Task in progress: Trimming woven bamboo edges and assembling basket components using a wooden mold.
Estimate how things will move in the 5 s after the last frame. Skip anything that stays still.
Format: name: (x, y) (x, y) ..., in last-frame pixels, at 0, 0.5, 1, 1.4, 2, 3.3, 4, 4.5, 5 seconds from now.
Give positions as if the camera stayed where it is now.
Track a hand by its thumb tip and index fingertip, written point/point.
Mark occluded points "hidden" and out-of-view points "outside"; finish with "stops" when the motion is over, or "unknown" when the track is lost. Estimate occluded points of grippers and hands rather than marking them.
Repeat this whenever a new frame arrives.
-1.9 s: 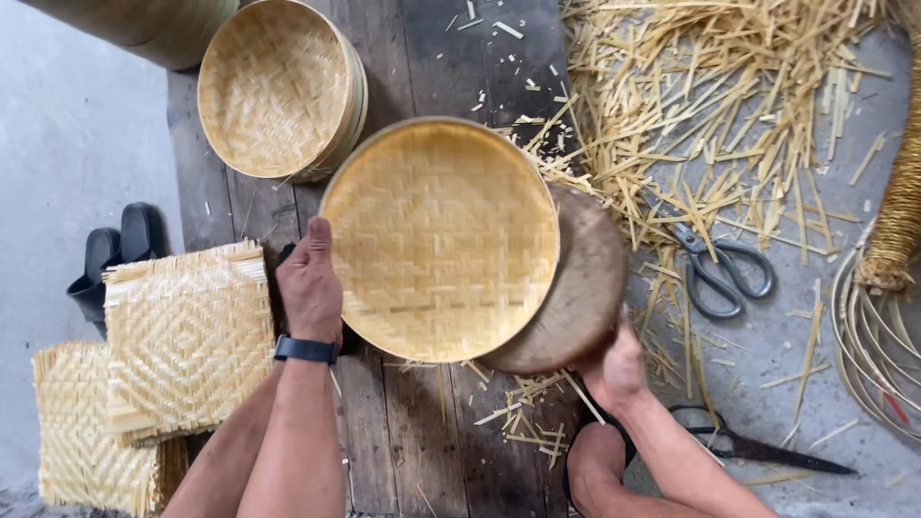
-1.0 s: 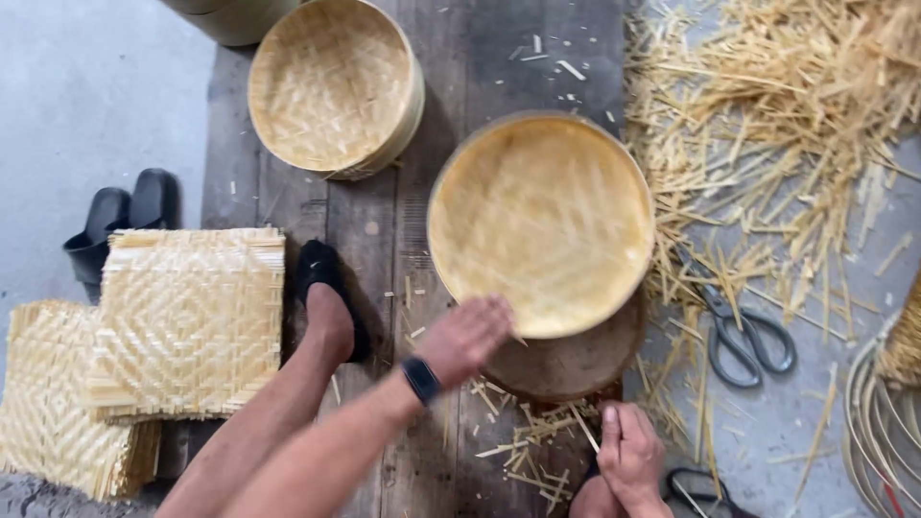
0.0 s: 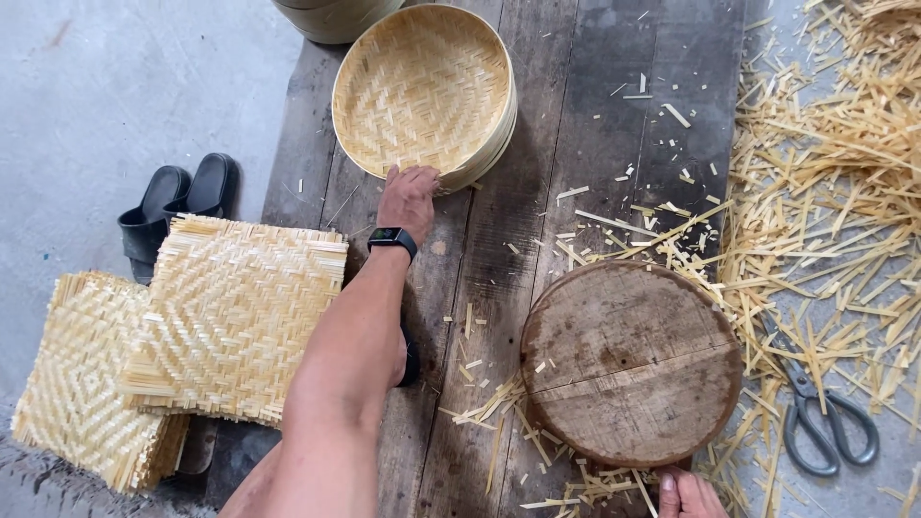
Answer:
round woven bamboo tray: (422, 94) (455, 95) stops
woven bamboo mat: (235, 318) (235, 318) (260, 321) (223, 223) (675, 369) (649, 353) (636, 332) (677, 388) (677, 388)
thin bamboo hoop: hidden hidden hidden hidden hidden hidden outside outside (882, 398)
left hand: (430, 183)/(436, 171) (412, 215)/(383, 174) (331, 333)/(322, 344) (296, 324)/(280, 303) (553, 338)/(511, 306) (548, 332)/(525, 317) (548, 316)/(529, 305) (634, 320)/(589, 265) (607, 310)/(645, 332)
right hand: (671, 473)/(667, 466) (683, 475)/(680, 466) (693, 469)/(700, 467) (717, 448)/(711, 449) (752, 409)/(759, 397) (717, 427)/(754, 385) outside outside outside

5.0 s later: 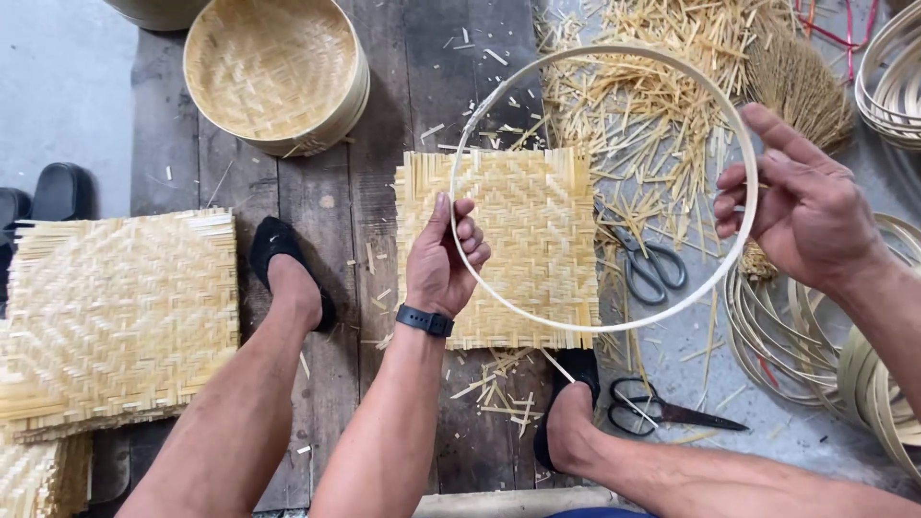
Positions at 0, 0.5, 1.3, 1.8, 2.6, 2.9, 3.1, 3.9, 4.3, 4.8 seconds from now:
thin bamboo hoop: (603, 187) (596, 229) (527, 264) (611, 319) (580, 289) (550, 277) (538, 235) (521, 217) (507, 242) (509, 239)
left hand: (435, 195)/(467, 205) (421, 215)/(442, 237) (485, 180)/(499, 271) (515, 210)/(534, 249) (423, 192)/(435, 236) (424, 184)/(417, 221) (403, 173)/(411, 207) (400, 216)/(416, 207) (417, 253)/(409, 246) (416, 259)/(413, 250)
right hand: (774, 156)/(746, 111) (694, 133)/(703, 68) (530, 242)/(555, 239) (618, 189)/(665, 188) (709, 171)/(671, 202) (655, 186)/(614, 207) (681, 177)/(637, 196) (634, 192)/(622, 196) (588, 241)/(584, 205) (585, 237)/(589, 225)

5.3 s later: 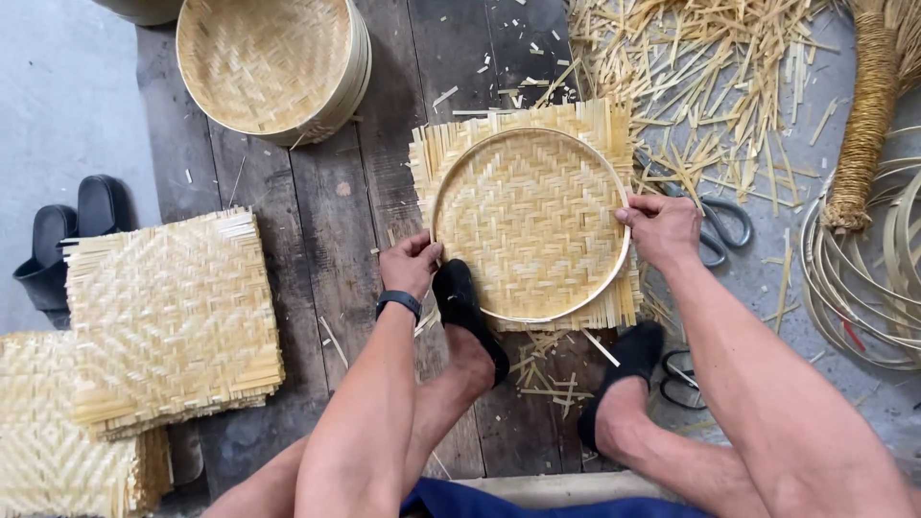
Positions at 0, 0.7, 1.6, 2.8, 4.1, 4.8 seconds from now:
woven bamboo mat: (527, 219) (525, 200) (543, 210) (526, 212) (519, 278) (556, 223)
thin bamboo hoop: (530, 224) (534, 204) (544, 201) (530, 209) (519, 285) (556, 227)
left hand: (435, 247)/(430, 234) (513, 141)/(501, 105) (529, 135)/(515, 157) (548, 130)/(523, 164) (644, 432)/(706, 419) (501, 208)/(472, 191)
right hand: (618, 213)/(627, 199) (502, 315)/(505, 249) (560, 145)/(557, 139) (600, 166)/(593, 198) (720, 270)/(722, 261) (600, 246)/(613, 234)

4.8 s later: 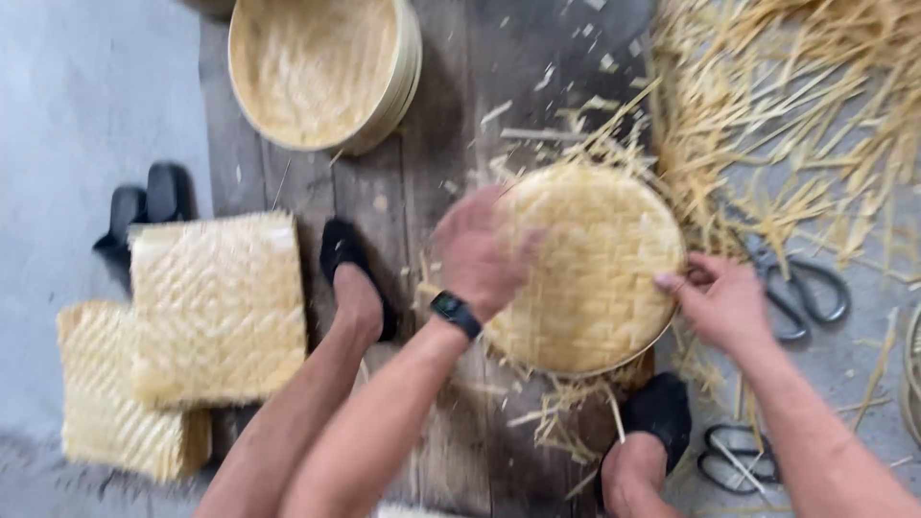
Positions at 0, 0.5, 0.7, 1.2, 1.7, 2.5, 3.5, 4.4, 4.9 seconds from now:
round wooden mold: hidden (571, 291) (563, 281) (564, 293) (557, 299) (556, 305) (543, 295) (543, 298) (535, 289)
woven bamboo mat: (583, 268) (575, 363) (489, 355) (655, 247) (663, 334) (637, 380) (620, 232) (460, 336) (439, 291)
thin bamboo hoop: (583, 272) (577, 302) (567, 281) (569, 293) (565, 299) (564, 304) (548, 294) (547, 297) (537, 289)
gray metal scissors: (780, 281) (780, 281) (780, 281) (750, 290) (665, 278) (651, 261) (656, 243) (652, 246) (658, 240)
left hand: (526, 237)/(499, 213) (377, 245)/(445, 234) (428, 244)/(471, 239) (618, 268)/(528, 244) (614, 321)/(581, 248) (589, 349)/(598, 271) (597, 331)/(549, 268) (552, 367)/(566, 289) (524, 357)/(561, 297)
right hand: (658, 281)/(680, 264) (759, 246)/(718, 236) (698, 266)/(665, 251) (755, 339)/(780, 312) (670, 305)/(714, 287) (668, 259)/(696, 248) (676, 249)/(691, 242) (665, 246)/(683, 249) (683, 243)/(694, 246)

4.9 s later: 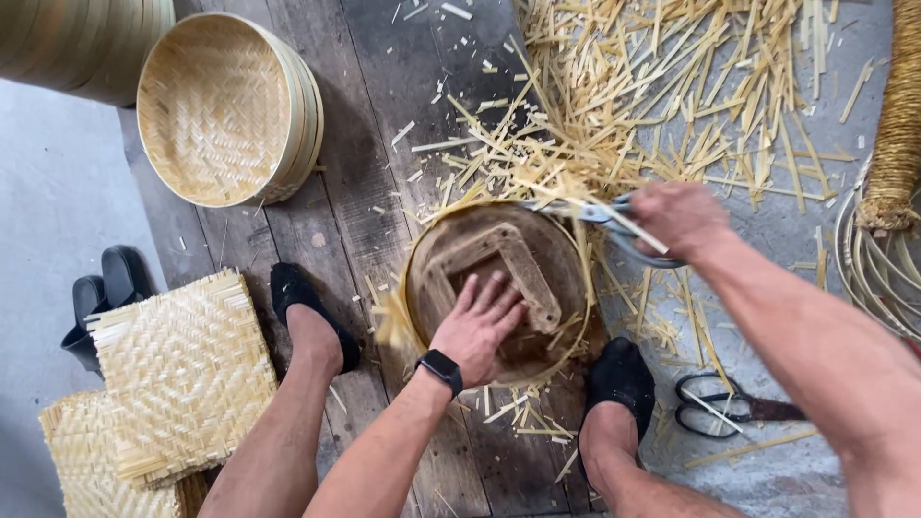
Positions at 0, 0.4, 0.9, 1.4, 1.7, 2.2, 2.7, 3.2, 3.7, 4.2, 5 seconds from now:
round wooden mold: (498, 294) (500, 282) (492, 286) (488, 290) (492, 287) (496, 291) (494, 289) (497, 296) (500, 301) (509, 307) (520, 339)
woven bamboo mat: (399, 317) (396, 280) (399, 246) (437, 209) hidden hidden hidden hidden hidden hidden hidden
thin bamboo hoop: (498, 294) (500, 282) (492, 286) (488, 290) (492, 287) (496, 291) (494, 288) (497, 296) (500, 301) (509, 306) (514, 332)
gray metal scissors: (607, 219) (586, 212) (576, 212) (591, 221) (573, 213) (574, 214) (576, 213) (594, 219) (597, 209) (601, 223) (708, 235)
left hand: (500, 363)/(523, 296) (556, 302)/(501, 240) (534, 330)/(517, 253) (504, 352)/(536, 283) (559, 296)/(495, 261) (552, 329)/(508, 269) (529, 356)/(514, 286) (505, 372)/(521, 305) (482, 386)/(522, 324) (542, 348)/(512, 283) (561, 252)/(552, 240)
right hand: (639, 215)/(652, 215) (612, 235)/(629, 202) (610, 207)/(625, 203) (618, 226)/(633, 213) (590, 229)/(619, 203) (602, 222)/(625, 207) (612, 216)/(629, 208) (618, 220)/(634, 209) (622, 221)/(642, 216) (617, 245)/(639, 203) (603, 322)/(614, 316)

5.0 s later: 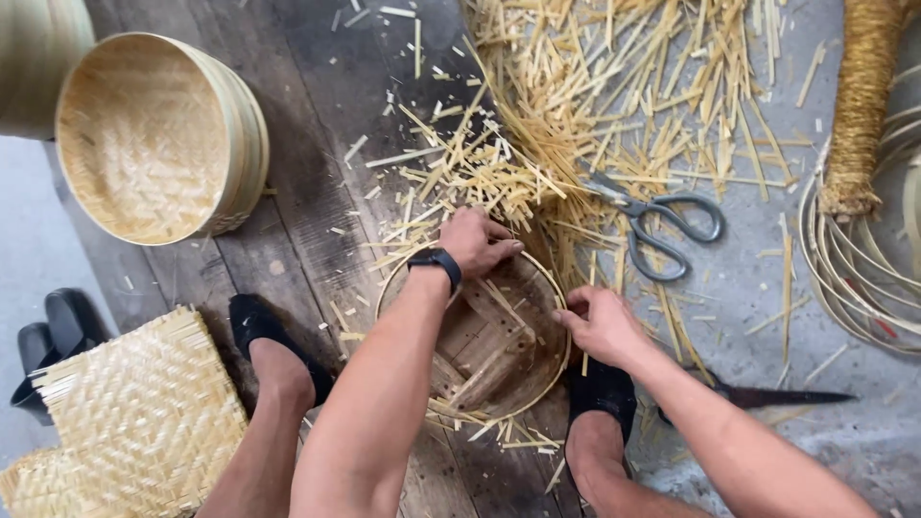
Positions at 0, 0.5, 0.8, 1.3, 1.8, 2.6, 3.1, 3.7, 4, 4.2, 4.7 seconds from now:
round wooden mold: (482, 334) (475, 328) (466, 316) (479, 306) (486, 281) (474, 289) (558, 336) (526, 311) stops
woven bamboo mat: hidden hidden hidden hidden hidden (418, 221) (426, 290) (391, 299) (442, 319) (446, 301) (276, 132)
thin bamboo hoop: (475, 328) (469, 325) (466, 316) (478, 306) (486, 282) (461, 272) (422, 291) (391, 299) (442, 319) (446, 301) (276, 132)
left hand: (516, 243)/(507, 231) (492, 233)/(474, 235) (395, 260)/(388, 255) (389, 338)/(387, 342) (470, 371)/(463, 371) (422, 358)/(396, 338) (367, 367)/(342, 302) (244, 295)/(282, 304) (332, 298)/(318, 289) (531, 381)/(502, 325) (301, 267)/(319, 245)
right hand: (563, 310)/(574, 302) (557, 309)/(567, 310) (552, 323)/(561, 315) (561, 324)/(568, 316) (578, 307)/(582, 298) (483, 275)/(474, 265) (654, 319)/(570, 293) (574, 303)/(535, 304) (547, 331)/(567, 340) (562, 347)/(579, 362) (600, 357)/(603, 332)

